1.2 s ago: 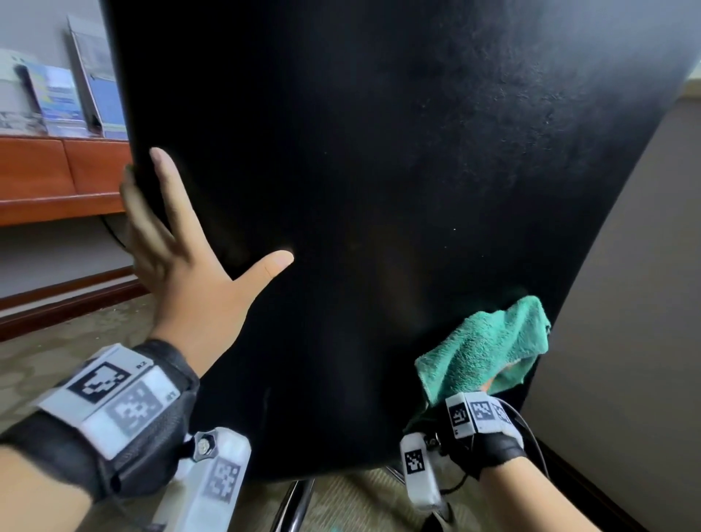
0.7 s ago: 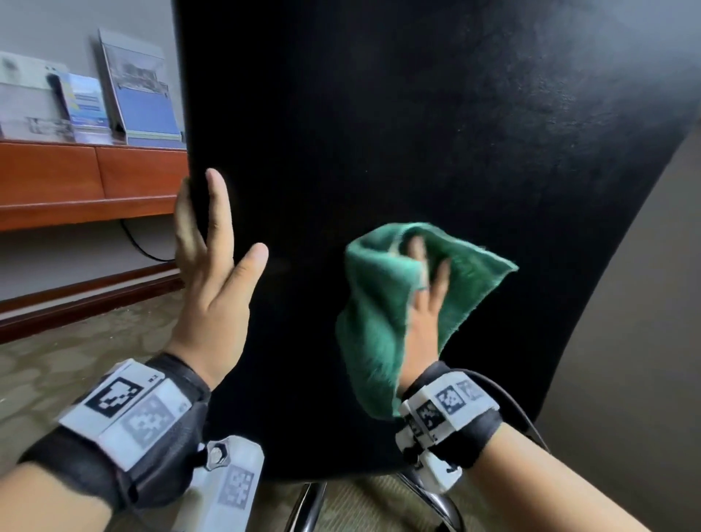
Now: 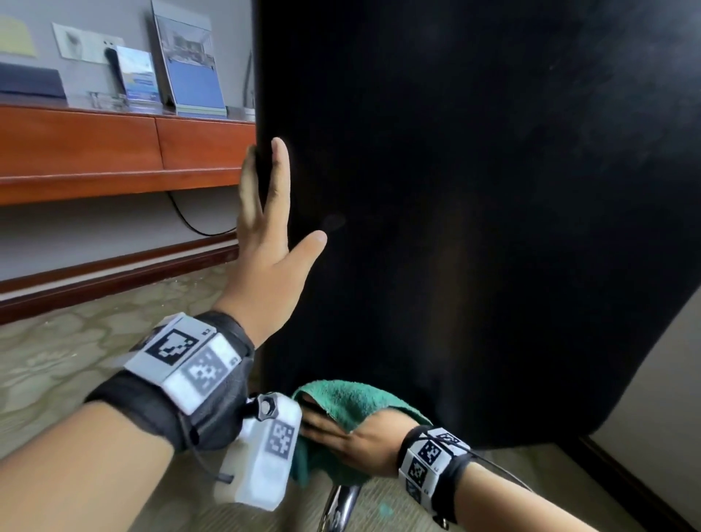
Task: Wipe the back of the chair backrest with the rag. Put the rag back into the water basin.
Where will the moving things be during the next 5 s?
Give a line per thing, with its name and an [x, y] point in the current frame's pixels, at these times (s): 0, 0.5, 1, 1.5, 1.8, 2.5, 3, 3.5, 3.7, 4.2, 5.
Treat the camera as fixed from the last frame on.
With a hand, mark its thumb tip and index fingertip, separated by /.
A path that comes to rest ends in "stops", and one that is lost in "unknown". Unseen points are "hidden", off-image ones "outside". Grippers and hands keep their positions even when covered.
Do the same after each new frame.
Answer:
green rag: [353, 417] [370, 450] [386, 442] [352, 266] [323, 107] [295, 334] [200, 388] outside hidden hidden hidden
left hand: [318, 227]/[281, 130] [336, 254]/[296, 149] [341, 257]/[302, 154] [319, 218]/[304, 154] [331, 235]/[284, 161] [253, 313]/[275, 274] [146, 330]/[170, 333] outside unknown
right hand: [341, 450]/[298, 406] [337, 470]/[375, 509] [360, 491]/[366, 491] [344, 242]/[302, 236] [332, 33]/outside [294, 321]/[278, 307] [219, 333]/[201, 333] outside unknown

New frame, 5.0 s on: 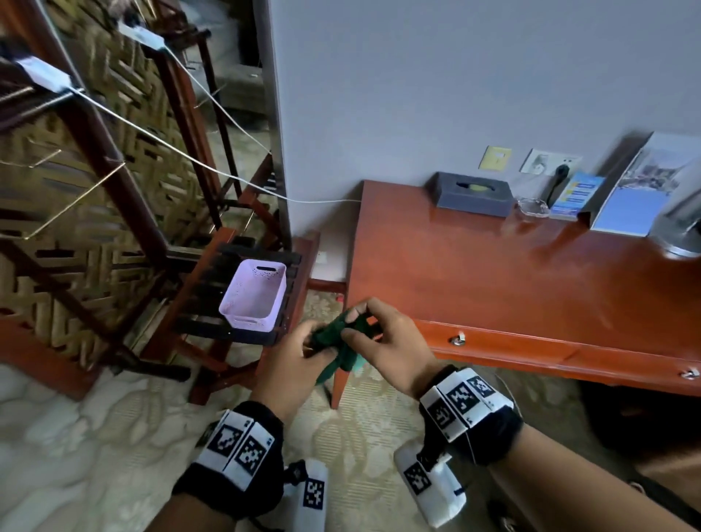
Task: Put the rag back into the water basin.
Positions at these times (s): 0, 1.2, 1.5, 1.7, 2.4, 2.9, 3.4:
green rag: [341, 342] [263, 233] [264, 238] [262, 249] [258, 289] [250, 289] [249, 289]
left hand: [340, 350]/[340, 334] [241, 232]/[243, 231] [241, 245]/[244, 240] [241, 257]/[243, 250] [241, 296]/[242, 295] [251, 303]/[247, 301] [250, 299]/[249, 296]
right hand: [343, 333]/[348, 324] [289, 229]/[287, 228] [287, 231]/[286, 231] [284, 243]/[277, 240] [274, 284]/[271, 280] [263, 294]/[257, 288] [265, 298]/[261, 289]

